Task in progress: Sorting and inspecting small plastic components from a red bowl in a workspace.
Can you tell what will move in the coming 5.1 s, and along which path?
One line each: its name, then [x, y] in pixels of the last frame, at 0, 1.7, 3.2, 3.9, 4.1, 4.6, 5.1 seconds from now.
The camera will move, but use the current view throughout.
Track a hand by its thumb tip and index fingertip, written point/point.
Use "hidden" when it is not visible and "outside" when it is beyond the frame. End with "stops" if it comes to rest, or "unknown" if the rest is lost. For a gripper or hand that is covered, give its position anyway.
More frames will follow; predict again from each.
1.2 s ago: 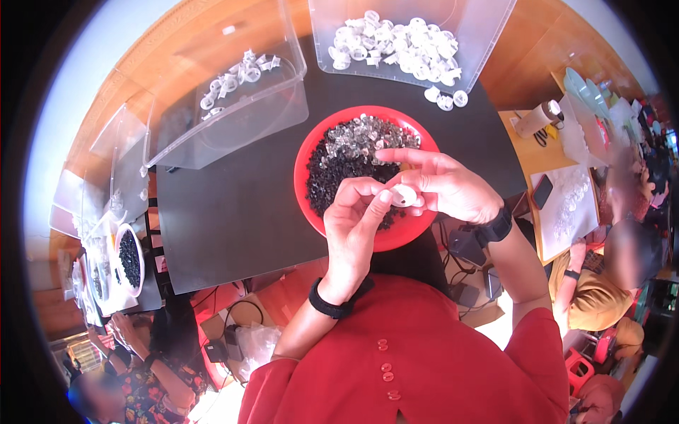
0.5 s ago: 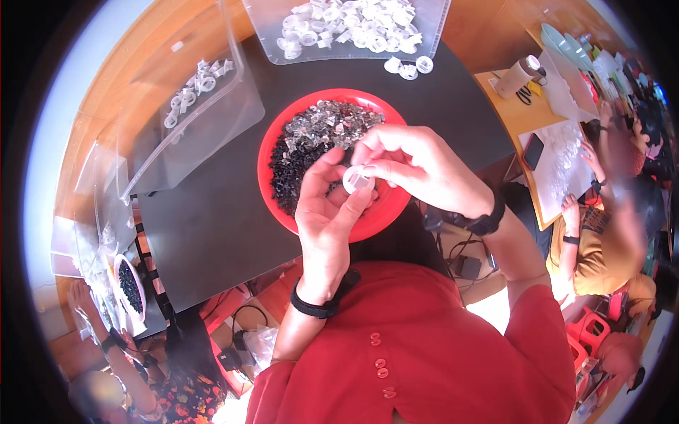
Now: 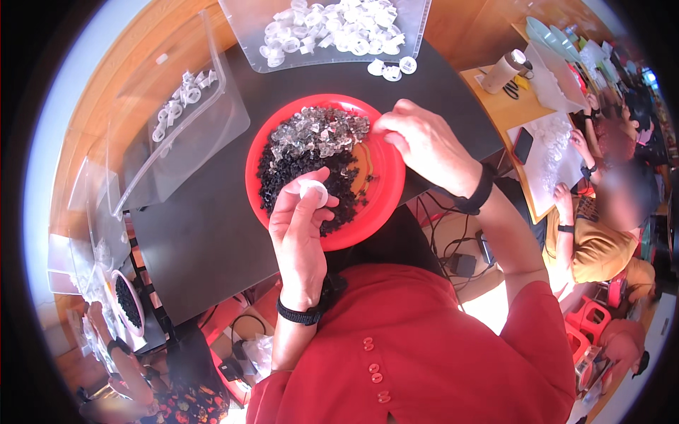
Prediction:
white round plastic cap: [313, 193] [324, 211] [342, 185] [331, 179] [330, 179] [333, 181] [331, 187]
small metal clip: hidden [342, 185] [344, 185] [332, 181] [328, 180] [331, 183] [347, 172]
left hand: [311, 190]/[315, 178] [340, 192]/[343, 195] [324, 186]/[332, 165] [320, 186]/[320, 157] [322, 186]/[322, 158] [325, 193]/[323, 162] [332, 192]/[331, 171]
right hand: [394, 133]/[383, 129] [355, 185]/[360, 178] [362, 180]/[365, 168] [359, 185]/[351, 173] [357, 195]/[345, 178] [347, 190]/[348, 182] [355, 170]/[350, 179]

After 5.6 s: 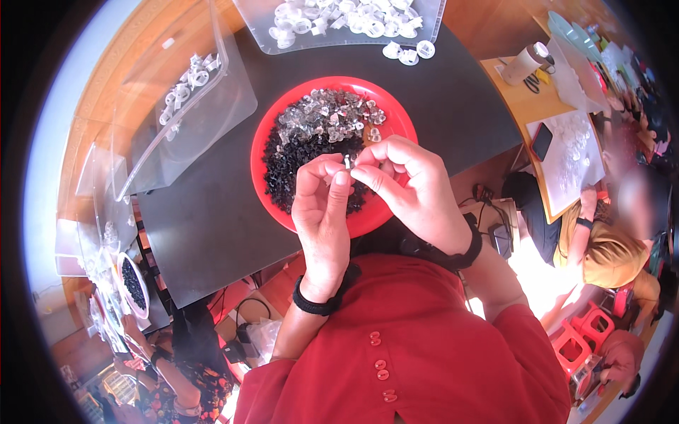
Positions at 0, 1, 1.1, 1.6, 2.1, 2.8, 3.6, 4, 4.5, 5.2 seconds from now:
white round plastic cap: [342, 173] [347, 171] [346, 172] [350, 167] [339, 170] [315, 184] [340, 173] [347, 179] [329, 169] hidden
small metal clip: [348, 162] [348, 171] [347, 172] [351, 167] [340, 170] [316, 187] hidden hidden hidden hidden
tiny black plastic piece: hidden hidden hidden hidden hidden hidden hidden hidden [365, 153] [345, 147]
left hand: [339, 174]/[342, 167] [325, 171]/[344, 143] [324, 168]/[345, 140] [330, 169]/[346, 137] [330, 176]/[337, 143] [307, 188]/[321, 161] [362, 166]/[366, 163] [357, 170]/[354, 170] [349, 161]/[357, 159] [334, 146]/[346, 148]
right hand: [359, 170]/[364, 165] [360, 181]/[359, 173] [358, 182]/[354, 173] [359, 165]/[358, 156] [352, 170]/[352, 162] [390, 165]/[394, 161] [379, 151]/[375, 144] [391, 165]/[394, 165] [381, 149]/[375, 146] [358, 150]/[359, 139]

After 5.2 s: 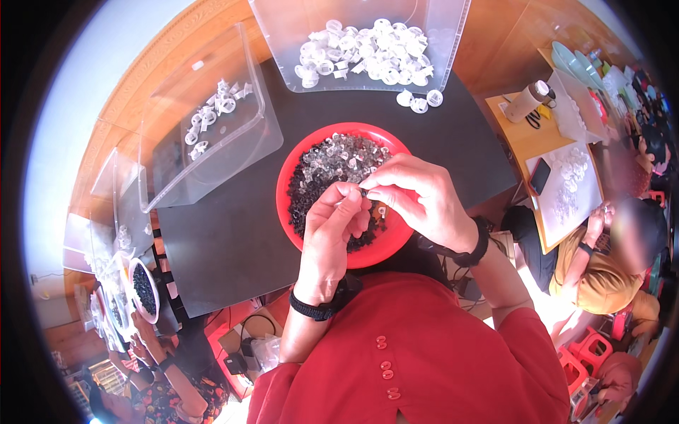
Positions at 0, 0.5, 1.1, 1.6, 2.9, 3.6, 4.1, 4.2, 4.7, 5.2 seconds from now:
white round plastic cap: hidden hidden hidden [354, 201] [339, 209] [295, 153] hidden hidden hidden hidden
white round plastic cap: [404, 99] [404, 99] [404, 99] [404, 99] [404, 99] [404, 99] [404, 99] [404, 99] [393, 105] [371, 217]
left hand: [353, 190]/[363, 191] [344, 192]/[354, 191] [347, 193]/[358, 198] [331, 192]/[361, 175] [340, 223]/[336, 186] [304, 214]/[316, 178] [305, 224]/[315, 207] [310, 225]/[321, 212] [333, 228]/[341, 214] [368, 216]/[374, 200]
right hand: [374, 195]/[375, 187] [368, 196]/[368, 191] [374, 199]/[373, 194] [370, 205]/[375, 198] [354, 220]/[354, 205] [304, 145]/[313, 145] [407, 84]/[407, 85] [410, 92]/[411, 90] [396, 107]/[396, 96] [385, 194]/[358, 187]

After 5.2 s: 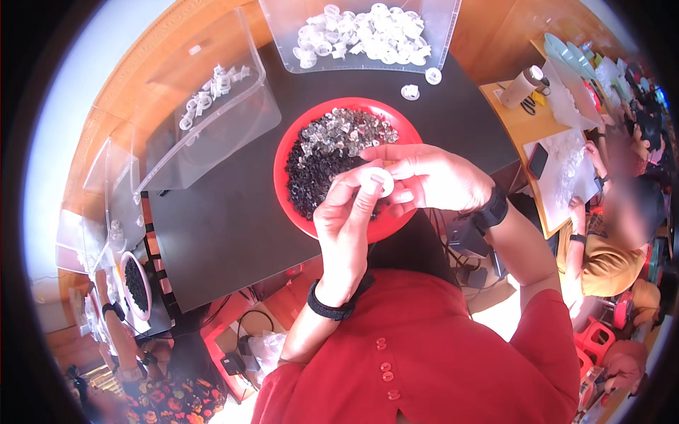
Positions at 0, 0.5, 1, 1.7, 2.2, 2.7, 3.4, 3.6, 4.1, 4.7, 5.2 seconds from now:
white round plastic cap: [378, 182] [368, 179] [346, 194] [347, 214] [357, 202] [369, 187] [366, 185] [364, 191] [362, 225] [324, 223] [351, 206]
small metal clip: hidden hidden hidden [370, 183] [368, 171] [370, 187] [368, 186] [365, 190] [359, 220] [323, 224] hidden
left hand: [373, 185]/[378, 170] [356, 184]/[357, 176] [334, 192]/[338, 176] [362, 196]/[361, 192] [342, 188]/[364, 175] [353, 186]/[366, 162] [353, 183]/[365, 157] [357, 193]/[361, 161] [351, 226]/[360, 190] [315, 226]/[323, 201] [363, 205]/[363, 194]
right hand: [390, 161]/[361, 157] [376, 168]/[371, 167] [393, 182]/[395, 179] [377, 186]/[377, 189] [378, 183]/[382, 177] [383, 194]/[383, 190] [376, 187]/[376, 180] [378, 191]/[376, 183] [381, 221]/[380, 211] [395, 187]/[393, 192] [393, 185]/[391, 186]

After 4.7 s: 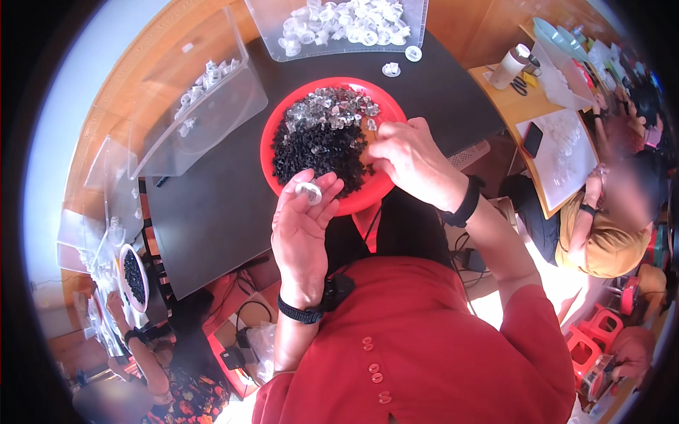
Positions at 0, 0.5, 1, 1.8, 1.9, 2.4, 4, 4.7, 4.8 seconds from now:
white round plastic cap: [309, 193] [335, 177] [310, 172] [336, 160] [335, 157] [327, 161] [239, 63] stops
white round plastic cap: [392, 70] [392, 70] [392, 70] [392, 70] [392, 70] [392, 70] [394, 74] [349, 155] [332, 156]
small metal clip: [308, 195] hidden hidden [336, 158] [335, 158] hidden hidden hidden hidden
tiny black plastic piece: hidden [364, 161] [341, 154] [340, 152] [337, 157] hidden hidden hidden hidden
left hand: [300, 197]/[308, 173] [347, 173]/[346, 162] [329, 159]/[329, 159] [314, 154]/[339, 134] [315, 154]/[338, 134] [326, 171]/[324, 140] [322, 175]/[333, 162] [353, 156]/[355, 135] [334, 156]/[338, 139]
right hand: [381, 158]/[379, 163] [377, 154]/[376, 156] [353, 155]/[357, 146] [353, 161]/[356, 150] [351, 164]/[353, 152] [341, 170]/[346, 153] [398, 73]/[399, 71] [370, 139]/[354, 134] [376, 132]/[371, 125]

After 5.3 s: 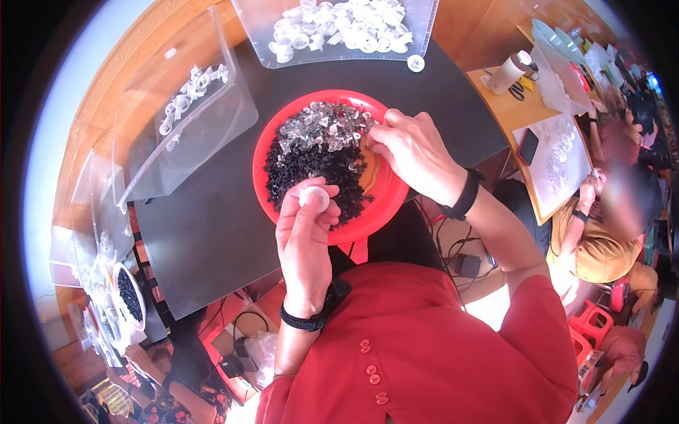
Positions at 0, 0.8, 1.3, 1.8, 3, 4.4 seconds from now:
white round plastic cap: [314, 198] [342, 202] [335, 208] [332, 200] [341, 192] [257, 137]
small metal clip: hidden [360, 176] [348, 181] [337, 187] [341, 193] hidden
left hand: [308, 198]/[317, 180] [357, 190]/[359, 182] [354, 193]/[353, 191] [308, 191]/[335, 165] [321, 195]/[335, 174] [242, 144]/[256, 110]
right hand: [382, 144]/[383, 142] [367, 176]/[368, 176] [364, 182]/[366, 175] [353, 191]/[359, 186] [352, 188]/[354, 177] [374, 237]/[378, 222]

